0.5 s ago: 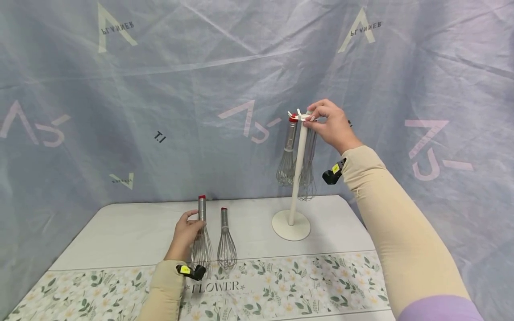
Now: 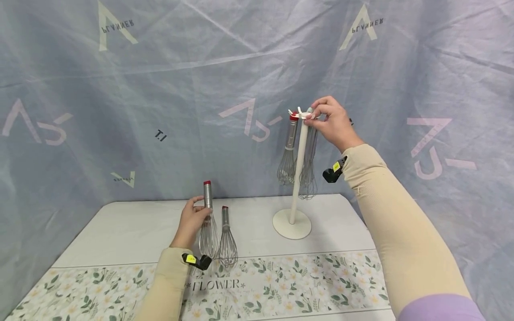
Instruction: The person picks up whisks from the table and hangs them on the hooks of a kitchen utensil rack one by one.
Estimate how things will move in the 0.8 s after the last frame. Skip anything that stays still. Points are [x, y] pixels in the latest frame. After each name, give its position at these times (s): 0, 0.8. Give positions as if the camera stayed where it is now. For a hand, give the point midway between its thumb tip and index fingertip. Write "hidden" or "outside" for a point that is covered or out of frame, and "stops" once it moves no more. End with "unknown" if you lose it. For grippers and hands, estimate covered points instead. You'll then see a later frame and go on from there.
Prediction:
large steel whisk with red cap: [208, 218] [230, 180]
left hand: [206, 202] [230, 164]

